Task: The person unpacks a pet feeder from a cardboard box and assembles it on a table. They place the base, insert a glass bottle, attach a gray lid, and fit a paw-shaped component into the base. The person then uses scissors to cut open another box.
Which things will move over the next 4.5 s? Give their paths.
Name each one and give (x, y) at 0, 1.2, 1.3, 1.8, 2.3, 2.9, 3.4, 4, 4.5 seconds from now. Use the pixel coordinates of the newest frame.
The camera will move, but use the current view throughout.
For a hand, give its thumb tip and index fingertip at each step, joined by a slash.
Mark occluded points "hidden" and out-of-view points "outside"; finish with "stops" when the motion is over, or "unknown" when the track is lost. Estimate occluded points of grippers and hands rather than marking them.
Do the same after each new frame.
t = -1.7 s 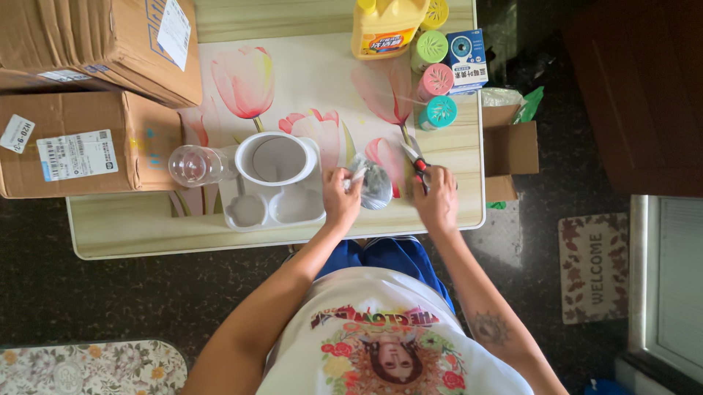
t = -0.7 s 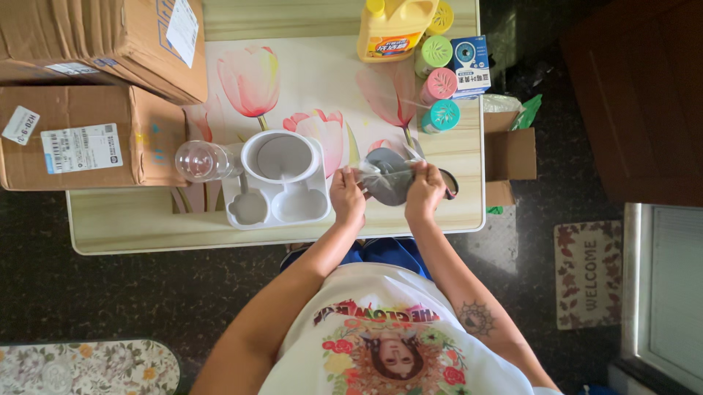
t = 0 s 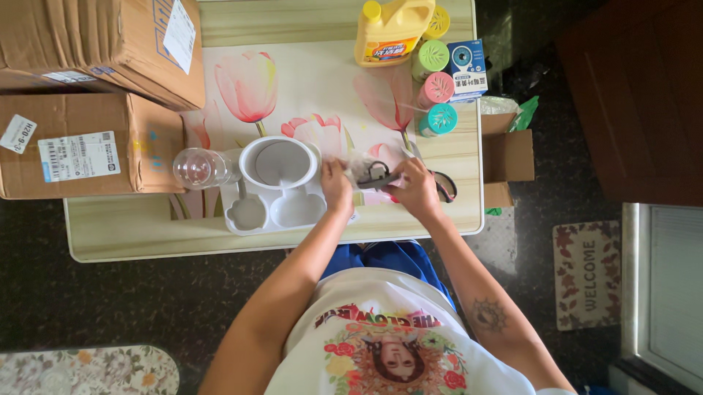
gray oval lid: (379, 180) (384, 135) (376, 125) (380, 126) (380, 126) (380, 126) (378, 122) (378, 126) (294, 148)
clear plastic bag: (365, 171) (366, 173) (368, 171) (370, 166) (368, 172) (363, 181) (362, 179) (361, 185) (349, 184)
small gray bottle valve cap: hidden (388, 172) (388, 172) (386, 166) (382, 144) (384, 139) (385, 132) hidden hidden
left hand: (333, 158)/(343, 165) (360, 176)/(354, 176) (357, 176)/(353, 180) (365, 167)/(364, 168) (357, 169)/(359, 163) (348, 175)/(342, 174) (382, 200)/(334, 182) (372, 212)/(354, 195) (297, 206)/(254, 196)
right hand: (389, 188)/(396, 174) (411, 131)/(401, 127) (402, 122)/(393, 119) (375, 185)/(390, 154) (382, 160)/(389, 152) (404, 161)/(405, 157) (389, 127)/(386, 118) (382, 127)/(383, 122) (313, 146)/(310, 133)

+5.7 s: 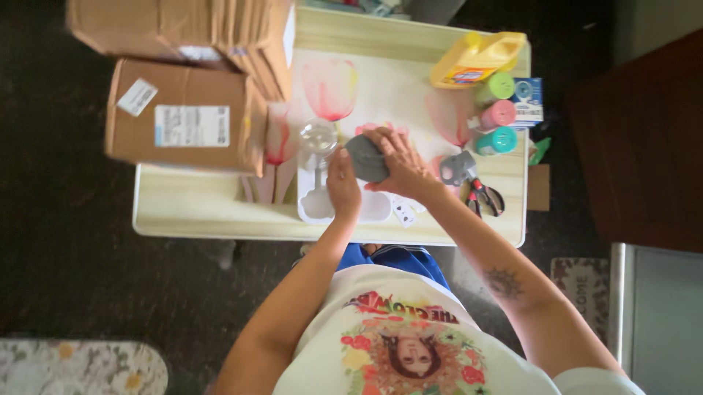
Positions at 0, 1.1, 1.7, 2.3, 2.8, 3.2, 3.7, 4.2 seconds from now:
gray paw-shaped insert: (453, 171) (452, 168) (327, 202) (328, 202) (326, 205) (326, 206) (321, 206) (320, 204)
left hand: (345, 151)/(343, 146) (336, 166)/(294, 114) (332, 175)/(293, 123) (316, 210)/(305, 207) (324, 200)/(300, 203) (326, 198)/(302, 200) (322, 218)/(310, 204) (323, 217)/(308, 201)
right hand: (370, 189)/(367, 128) (468, 180)/(469, 171) (342, 202)/(342, 193) (338, 202)/(340, 196) (338, 206)/(354, 200) (338, 210)/(354, 206) (329, 215)/(330, 201) (331, 209)/(328, 197)

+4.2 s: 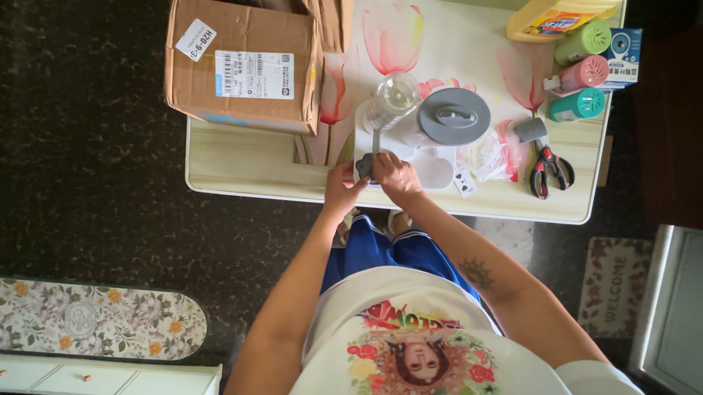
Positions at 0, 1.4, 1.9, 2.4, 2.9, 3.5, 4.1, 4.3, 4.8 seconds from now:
gray paw-shaped insert: (366, 166) (388, 178) (374, 186) (379, 165) (377, 168) stops
left hand: (368, 180)/(352, 162) (374, 183)/(375, 180) (361, 183)/(363, 185) (364, 165)/(352, 159) (368, 180)/(352, 169) (371, 164)/(350, 163) (386, 168)/(346, 161) (389, 169)/(344, 159) (373, 169)/(347, 163)
right hand: (380, 171)/(377, 159) (385, 179)/(385, 182) (401, 201)/(407, 190) (386, 199)/(380, 185) (385, 185)/(385, 182) (386, 167)/(397, 192) (382, 181)/(397, 194) (382, 190)/(392, 191) (380, 182)/(390, 179)

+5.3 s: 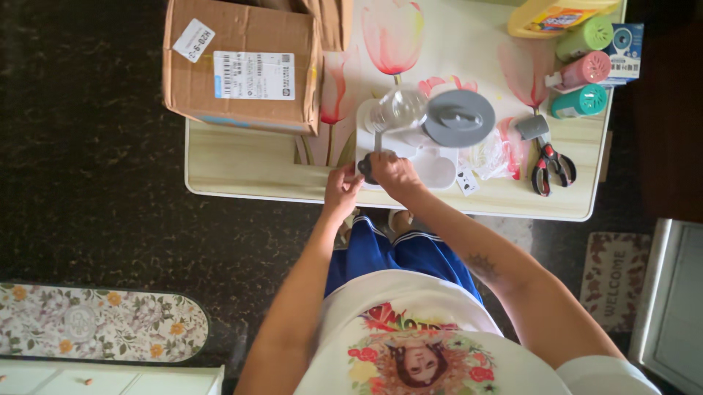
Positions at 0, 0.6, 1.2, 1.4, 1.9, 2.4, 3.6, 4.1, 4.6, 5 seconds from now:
gray paw-shaped insert: (367, 168) (368, 170) (367, 170) (368, 168) (377, 169) (375, 171) (369, 170) (380, 198) (385, 198) (386, 200)
left hand: (363, 178)/(354, 164) (364, 179)/(356, 167) (358, 176)/(355, 171) (366, 173)/(358, 167) (369, 161)/(351, 168) (365, 163)/(350, 165) (362, 174)/(354, 168) (374, 199)/(368, 196) (378, 204)/(377, 207) (377, 205)/(372, 204)
right hand: (378, 170)/(378, 161) (377, 172)/(378, 170) (376, 172)/(378, 160) (375, 173)/(377, 158) (389, 172)/(396, 172) (387, 177)/(398, 174) (377, 172)/(382, 161) (393, 201)/(393, 194) (403, 205)/(400, 208) (404, 206)/(402, 209)

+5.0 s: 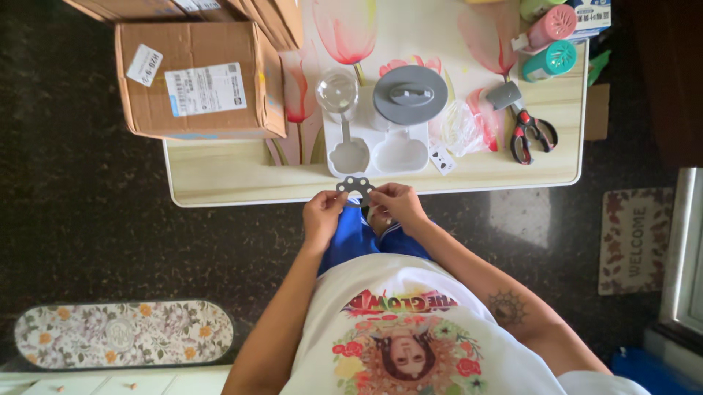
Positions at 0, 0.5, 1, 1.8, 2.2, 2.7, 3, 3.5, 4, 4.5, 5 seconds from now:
gray paw-shaped insert: (355, 189) (370, 156) (368, 157) (365, 160) (360, 160) (358, 158) (356, 158) (362, 161) (364, 160) (365, 160) (358, 160)
left hand: (345, 195)/(343, 195) (345, 168)/(339, 166) (347, 163)/(340, 161) (352, 161)/(341, 165) (357, 157)/(341, 158) (352, 169)/(342, 167) (353, 166)/(342, 166) (359, 154)/(327, 148) (354, 159)/(332, 151) (358, 161)/(337, 150) (350, 162)/(340, 154)
right hand: (374, 192)/(374, 195) (389, 162)/(387, 163) (386, 155)/(390, 156) (377, 155)/(386, 159) (367, 168)/(368, 146) (364, 161)/(364, 148) (362, 160)/(362, 150) (383, 160)/(402, 167) (373, 163)/(396, 166) (371, 166)/(377, 156) (360, 165)/(369, 155)

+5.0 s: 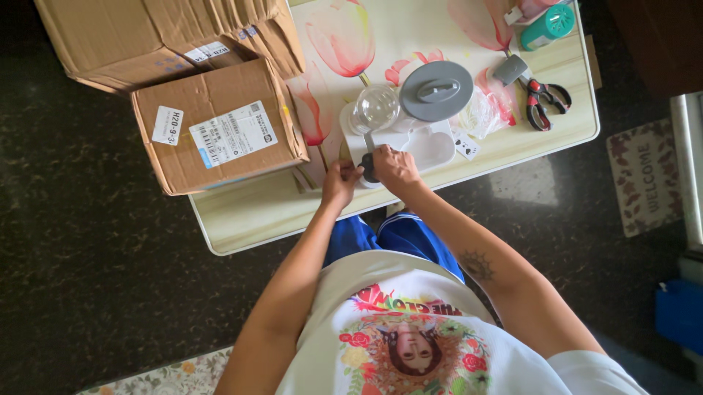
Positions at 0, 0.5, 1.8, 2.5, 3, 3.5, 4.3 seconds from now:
gray paw-shaped insert: (369, 167) (369, 169) (372, 166) (381, 177) (379, 183) (381, 175) (376, 168)
left hand: (361, 170)/(349, 165) (360, 170)/(349, 166) (387, 198)/(347, 160) (362, 185)/(364, 183) (375, 189)/(370, 190) (375, 180)/(367, 175) (359, 171)/(350, 169)
right hand: (373, 170)/(380, 160) (373, 173)/(377, 161) (365, 189)/(374, 182) (396, 182)/(389, 185) (390, 183)/(394, 191) (390, 179)/(391, 184) (389, 170)/(390, 173)

